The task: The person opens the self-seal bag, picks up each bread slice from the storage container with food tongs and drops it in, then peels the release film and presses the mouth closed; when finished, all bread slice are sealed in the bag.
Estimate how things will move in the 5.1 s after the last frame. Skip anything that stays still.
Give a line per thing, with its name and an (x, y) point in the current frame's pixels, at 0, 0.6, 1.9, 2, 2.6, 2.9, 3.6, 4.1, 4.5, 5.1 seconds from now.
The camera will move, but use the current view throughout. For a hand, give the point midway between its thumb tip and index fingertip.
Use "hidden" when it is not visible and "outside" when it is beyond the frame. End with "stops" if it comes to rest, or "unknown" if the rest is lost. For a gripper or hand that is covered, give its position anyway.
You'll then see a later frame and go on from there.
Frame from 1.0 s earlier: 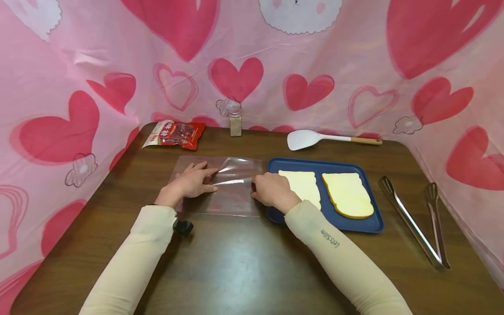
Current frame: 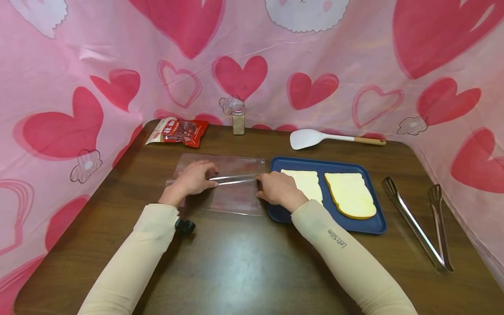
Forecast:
left hand: (216, 178) (215, 176) (219, 173) (219, 172) (219, 172) (220, 174) (221, 168) (218, 163) (218, 166) (225, 180)
right hand: (256, 190) (257, 190) (257, 190) (257, 190) (257, 190) (257, 190) (257, 191) (257, 191) (256, 191) (244, 186)

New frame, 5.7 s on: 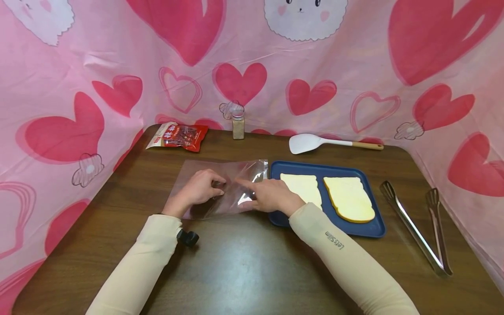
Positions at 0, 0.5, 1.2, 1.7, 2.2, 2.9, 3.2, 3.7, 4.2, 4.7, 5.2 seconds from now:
left hand: (224, 188) (226, 192) (224, 193) (221, 184) (218, 182) (216, 184) (214, 183) (212, 175) (213, 179) stops
right hand: (236, 195) (235, 199) (238, 204) (239, 204) (239, 203) (240, 203) (240, 203) (240, 202) (240, 199) (244, 202) (251, 192)

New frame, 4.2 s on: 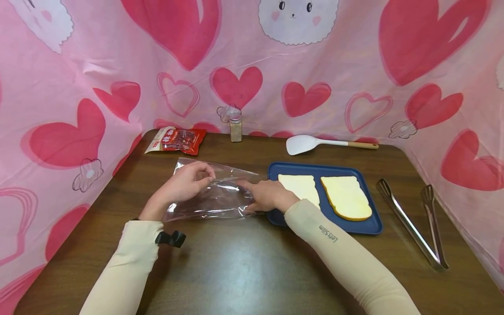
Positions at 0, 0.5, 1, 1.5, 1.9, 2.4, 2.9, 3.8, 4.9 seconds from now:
metal food tongs: (421, 226) (421, 226) (421, 226) (421, 226) (421, 226) (418, 224) (421, 213) (324, 237) (327, 233)
right hand: (239, 200) (243, 202) (249, 192) (366, 184) (424, 219) (425, 234) (426, 218) (326, 237) (332, 233)

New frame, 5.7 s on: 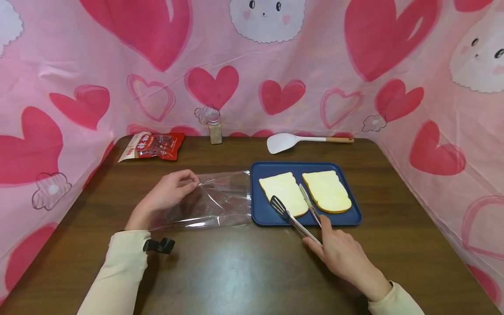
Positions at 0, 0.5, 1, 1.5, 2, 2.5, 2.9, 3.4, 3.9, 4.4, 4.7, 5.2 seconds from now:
metal food tongs: (308, 226) (309, 225) (305, 211) (300, 205) (291, 201) (280, 196) (282, 189) (277, 190) (274, 189) (260, 189) (254, 191) (245, 189)
white bread slice: (284, 194) (280, 190) (268, 189) (259, 193) (249, 196) (238, 196) (240, 192) (236, 193) (233, 192) (218, 191) (213, 194) (206, 194)
left hand: (196, 186) (195, 185) (194, 183) (196, 184) (197, 184) (200, 184) (196, 180) (197, 180) (198, 181) (201, 181) (200, 178) (202, 177)
right hand: (314, 233) (314, 231) (316, 222) (311, 213) (300, 206) (287, 200) (289, 193) (285, 192) (280, 191) (266, 191) (261, 193) (253, 192)

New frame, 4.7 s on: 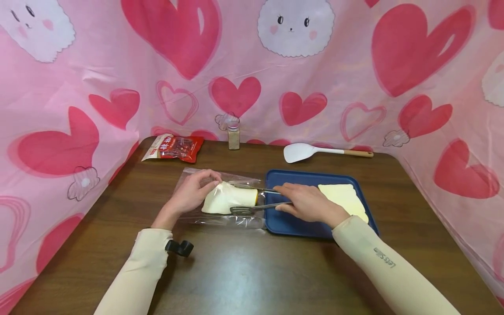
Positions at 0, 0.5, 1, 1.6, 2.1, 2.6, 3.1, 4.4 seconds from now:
metal food tongs: (269, 199) (261, 197) (253, 196) (248, 196) (248, 197) (247, 197) (246, 195) (264, 198)
white bread slice: (229, 199) (222, 199) (219, 195) (217, 194) (216, 196) (214, 197) stops
right hand: (276, 201) (268, 200) (260, 198) (256, 198) (256, 198) (253, 198) (252, 198) (272, 199)

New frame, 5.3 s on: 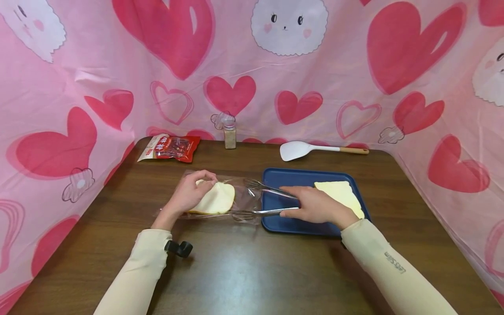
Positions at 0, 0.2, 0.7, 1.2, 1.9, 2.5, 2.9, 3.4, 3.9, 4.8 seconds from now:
metal food tongs: (273, 202) (280, 199) (334, 196) (371, 224) (366, 230) (364, 232) (364, 231) (363, 232) (358, 232) (315, 214)
white bread slice: (341, 199) (341, 199) (341, 199) (341, 199) (338, 202) (333, 201) (332, 200) (332, 201) (323, 197) (271, 203)
right hand: (281, 203) (288, 201) (339, 201) (380, 227) (372, 236) (366, 244) (365, 245) (365, 249) (362, 240) (323, 218)

